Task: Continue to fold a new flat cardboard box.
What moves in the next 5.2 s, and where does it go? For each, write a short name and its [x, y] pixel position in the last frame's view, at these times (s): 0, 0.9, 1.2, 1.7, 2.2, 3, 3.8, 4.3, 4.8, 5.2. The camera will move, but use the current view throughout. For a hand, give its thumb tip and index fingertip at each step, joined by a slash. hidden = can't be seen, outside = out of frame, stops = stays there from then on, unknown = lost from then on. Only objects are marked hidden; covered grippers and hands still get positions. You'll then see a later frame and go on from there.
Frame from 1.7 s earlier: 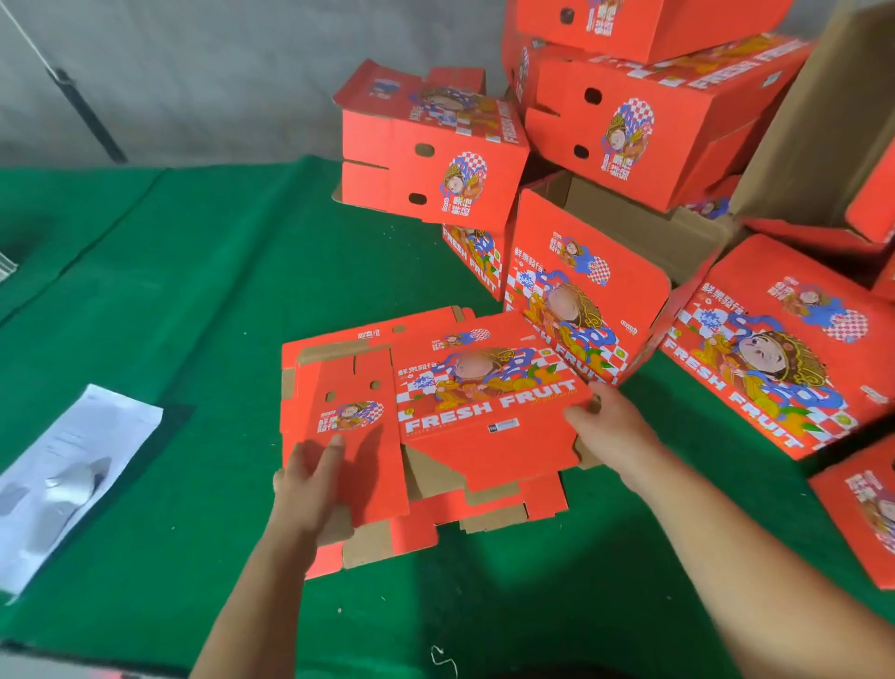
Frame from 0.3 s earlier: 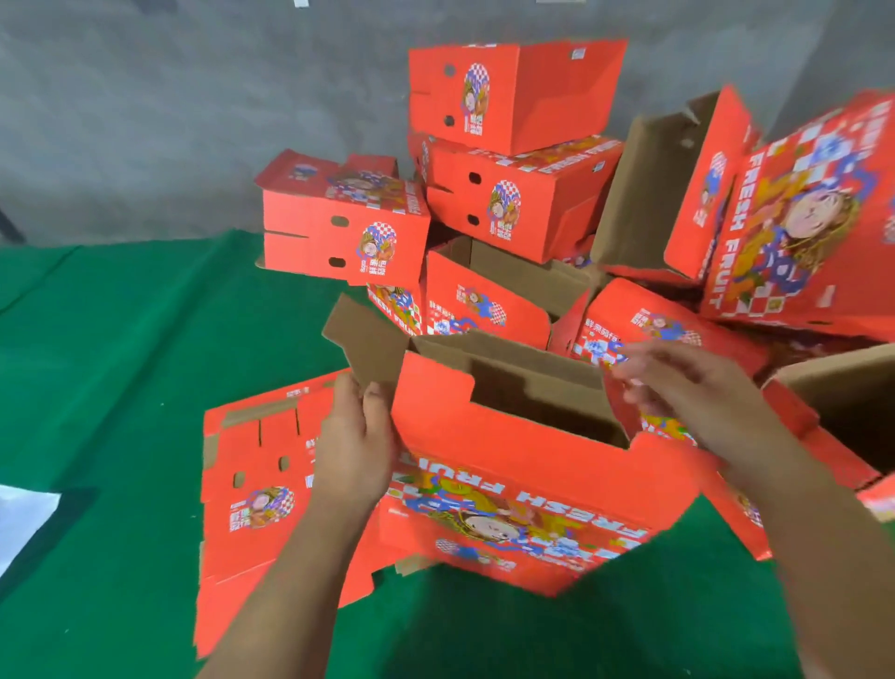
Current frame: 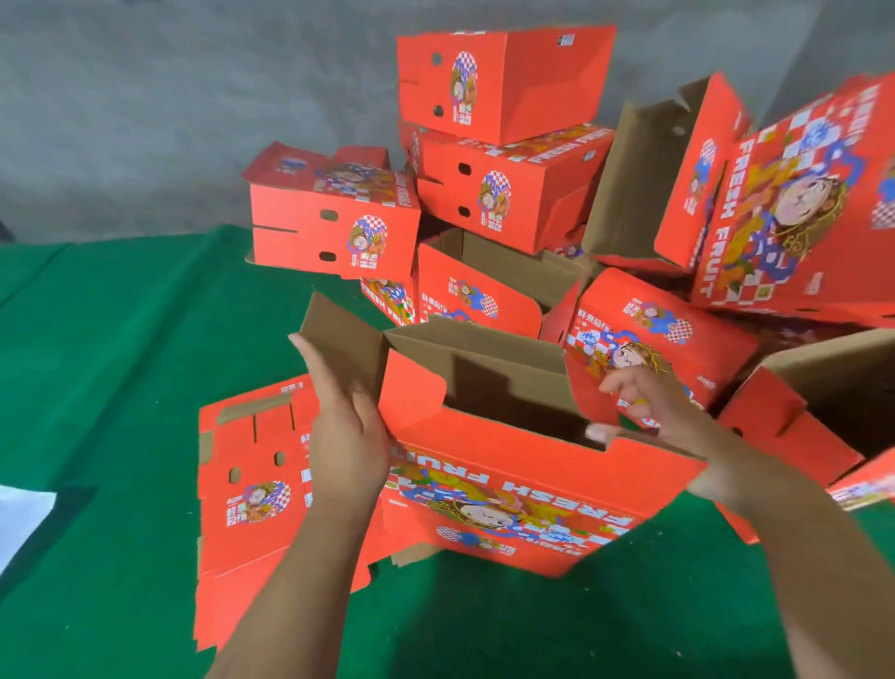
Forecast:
red Fresh Fruit cardboard box: [496, 455] [536, 415] [524, 401] [502, 403] [507, 408] [502, 419] [524, 477] [507, 435] [506, 482] [529, 474]
left hand: [356, 394]/[294, 334] [449, 394]/[403, 337] [428, 404]/[430, 351] [473, 365]/[466, 298] [455, 352]/[457, 281] [491, 391]/[453, 345] [409, 427]/[444, 422] [436, 464]/[377, 393] [380, 451]/[388, 456] [416, 453]/[412, 429]
right hand: [592, 400]/[591, 379] [651, 394]/[706, 330] [538, 415]/[568, 328] [515, 419]/[531, 347] [570, 414]/[591, 363] [542, 394]/[569, 344] [610, 375]/[597, 386] [632, 459]/[626, 387] [626, 451]/[604, 441] [650, 465]/[623, 461]

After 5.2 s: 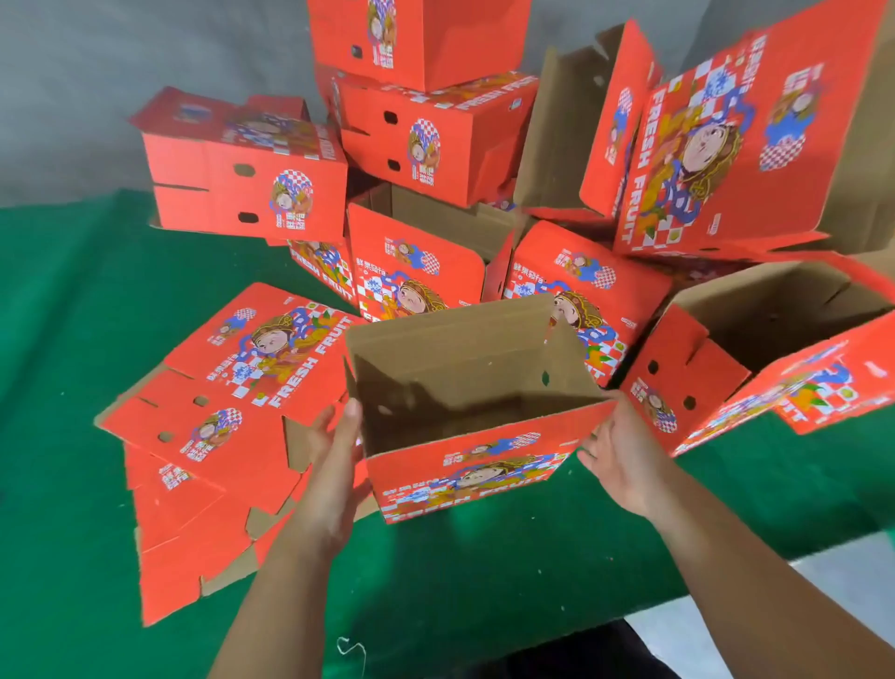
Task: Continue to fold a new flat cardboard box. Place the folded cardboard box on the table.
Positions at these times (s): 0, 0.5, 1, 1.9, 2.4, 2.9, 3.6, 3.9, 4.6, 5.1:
red Fresh Fruit cardboard box: [473, 413] [489, 415] [532, 421] [527, 360] [524, 103] [585, 94] stops
left hand: [362, 409]/[357, 389] [456, 433]/[421, 401] [546, 450]/[515, 432] [447, 340]/[469, 338] [528, 152]/[490, 145] [601, 178]/[602, 170] [606, 187]/[589, 176] [606, 205]/[596, 197] [368, 397]/[374, 389] [210, 499]/[221, 499]
right hand: [583, 398]/[560, 398] [491, 423]/[562, 357] [560, 399]/[540, 341] [721, 323]/[646, 330] [638, 92]/outside [593, 198]/[587, 204] [631, 167]/[614, 178] [619, 196]/[605, 194] [394, 398]/[382, 392] [321, 433]/[332, 438]

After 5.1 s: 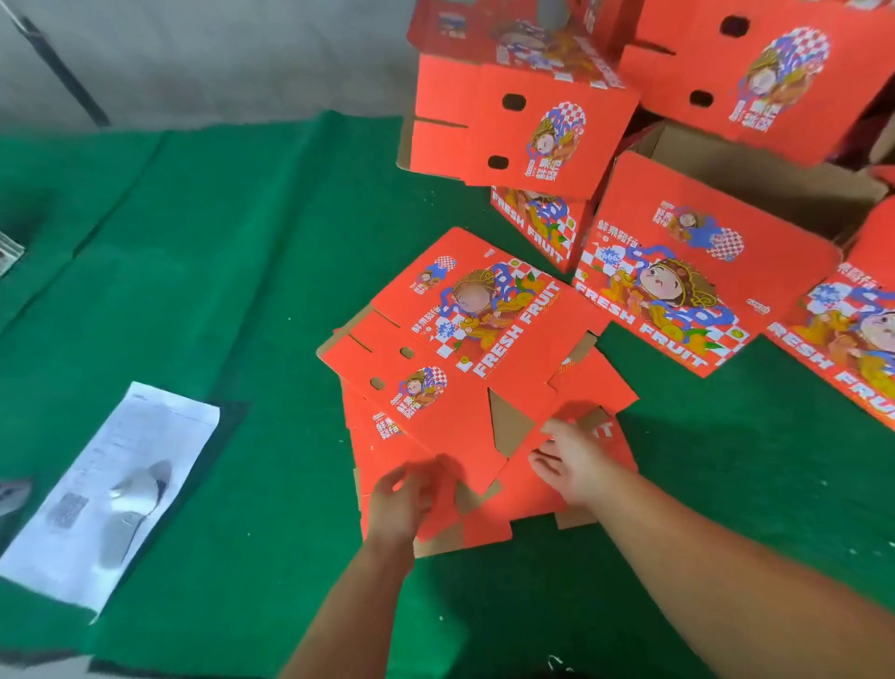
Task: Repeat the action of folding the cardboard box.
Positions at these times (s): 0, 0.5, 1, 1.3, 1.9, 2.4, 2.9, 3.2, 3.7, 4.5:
red Fresh Fruit cardboard box: [454, 350] [449, 339] [512, 386] [564, 395] [645, 421] [611, 372] [702, 401] [752, 421] [721, 446] [688, 414]
left hand: [432, 474]/[433, 470] [441, 412]/[443, 411] [510, 484]/[519, 496] [481, 440]/[477, 426] [486, 325]/[505, 338] [503, 352]/[506, 367] [679, 426]/[650, 339] [759, 412]/[726, 362] [764, 412]/[617, 338] [706, 389]/[593, 344]
right hand: [536, 426]/[542, 431] [491, 409]/[480, 414] [621, 435]/[608, 423] [760, 434]/[746, 427] outside [867, 367]/outside outside outside outside [830, 348]/[847, 269]

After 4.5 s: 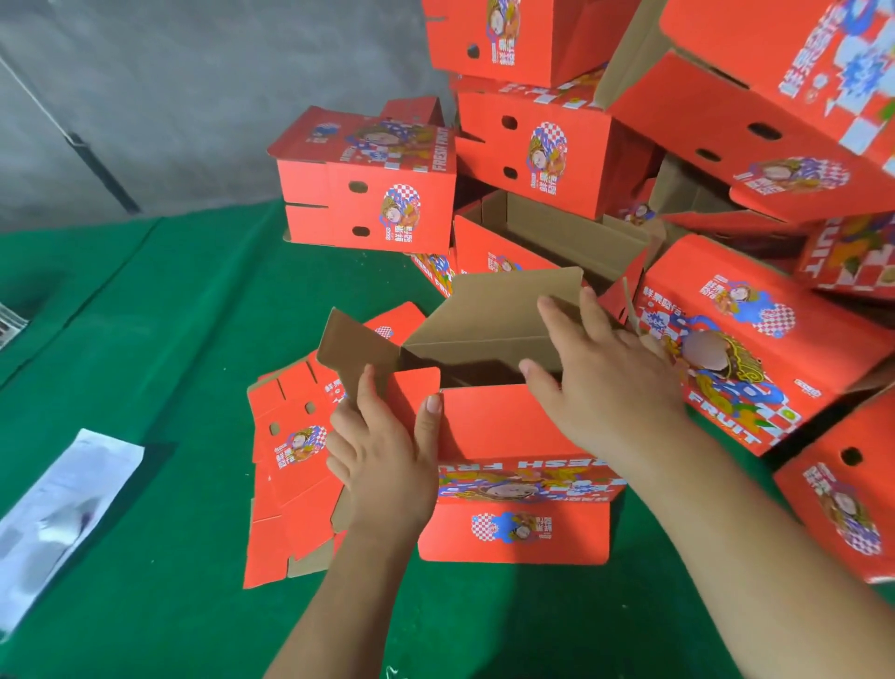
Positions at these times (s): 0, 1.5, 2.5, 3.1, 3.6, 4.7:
red Fresh Fruit cardboard box: [489, 427] [524, 433] [525, 443] [571, 413] [524, 381] [554, 435]
left hand: [429, 397]/[365, 368] [441, 386]/[415, 321] [422, 361]/[435, 382] [417, 429]/[421, 373] [393, 377]/[403, 378] [433, 399]/[473, 409]
right hand: [528, 360]/[551, 298] [580, 422]/[592, 358] [585, 349]/[632, 324] [659, 389]/[645, 377] [618, 374]/[655, 317] [633, 441]/[673, 416]

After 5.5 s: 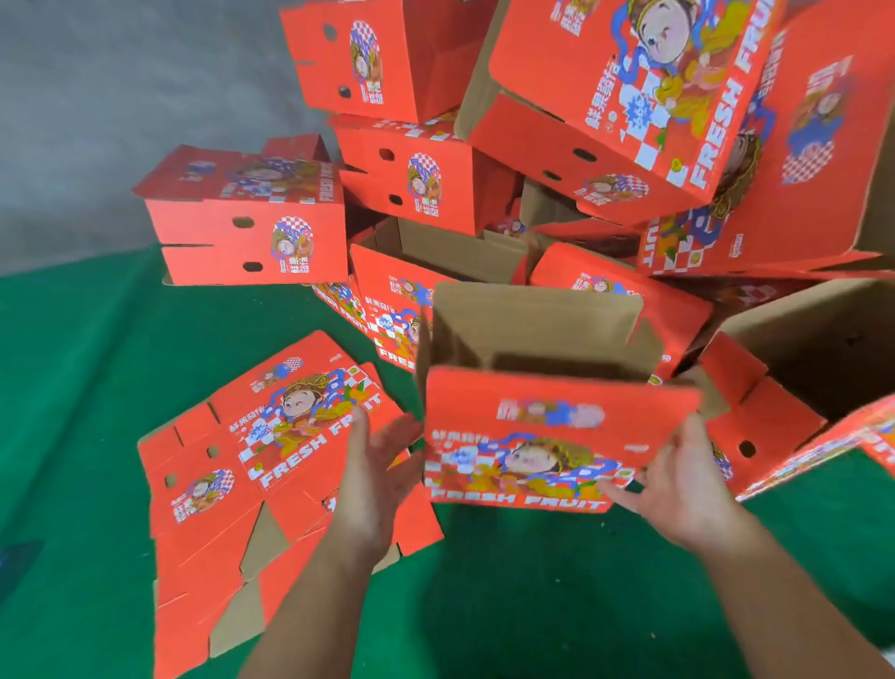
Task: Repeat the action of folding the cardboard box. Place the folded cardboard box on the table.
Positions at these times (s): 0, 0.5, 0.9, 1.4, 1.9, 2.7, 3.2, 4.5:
red Fresh Fruit cardboard box: [545, 406] [599, 406] [649, 401] [573, 420] [586, 417] [590, 407] [594, 398] [658, 425]
open red Fresh Fruit cardboard box: [797, 385] [797, 385] [797, 385] outside outside outside outside outside
left hand: [366, 407]/[417, 413] [522, 453]/[514, 428] [569, 433]/[556, 412] [525, 450]/[524, 430] [541, 457]/[575, 445] [520, 461]/[571, 430] [537, 444]/[584, 420] [551, 474]/[568, 444]
right hand: [654, 407]/[627, 405] [772, 439]/[734, 424] [863, 469]/[832, 448] [787, 522]/[771, 498] [843, 492]/[771, 483] [826, 490]/[772, 492] [861, 446]/[817, 455] [545, 490]/[529, 497]

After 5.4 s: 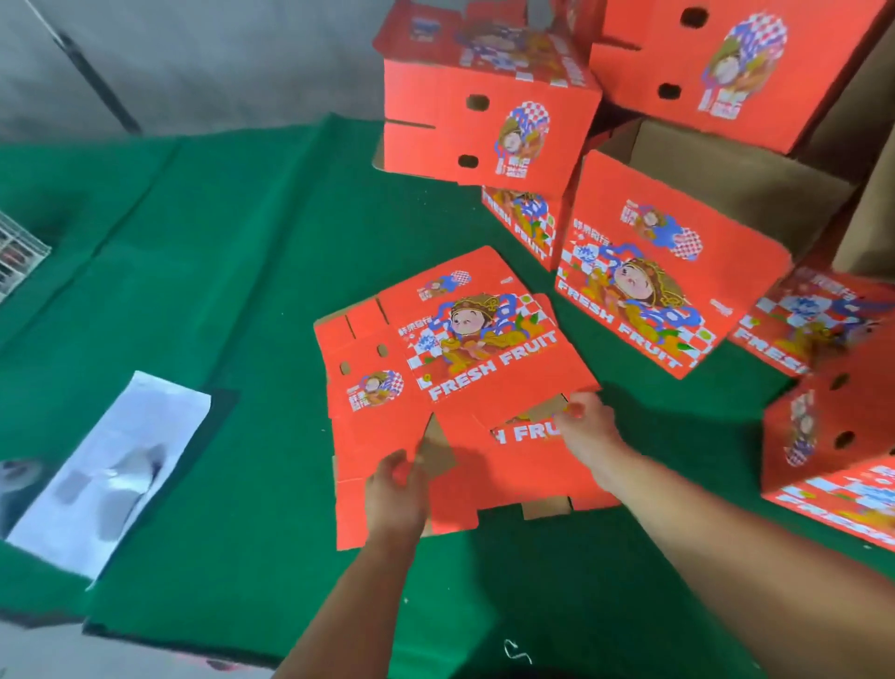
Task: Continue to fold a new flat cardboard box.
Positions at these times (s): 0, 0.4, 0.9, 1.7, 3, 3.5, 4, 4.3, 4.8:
red Fresh Fruit cardboard box: [441, 364] [429, 359] [453, 362] [567, 371] [584, 271] [675, 316] [622, 335] [647, 352] [681, 380]
left hand: [419, 468]/[409, 455] [381, 430]/[350, 419] [364, 414]/[358, 416] [528, 431]/[505, 420] [519, 297]/[544, 307] [653, 419]/[745, 521] [689, 434]/[701, 413] [511, 362]/[497, 307] [552, 343]/[560, 399]
right hand: [558, 416]/[562, 406] [562, 399]/[594, 381] [613, 376]/[611, 370] [718, 361]/[712, 345] [721, 394]/[813, 261] [704, 462]/[769, 297] [743, 425]/[687, 384] [787, 425]/[750, 409] outside/[796, 376]

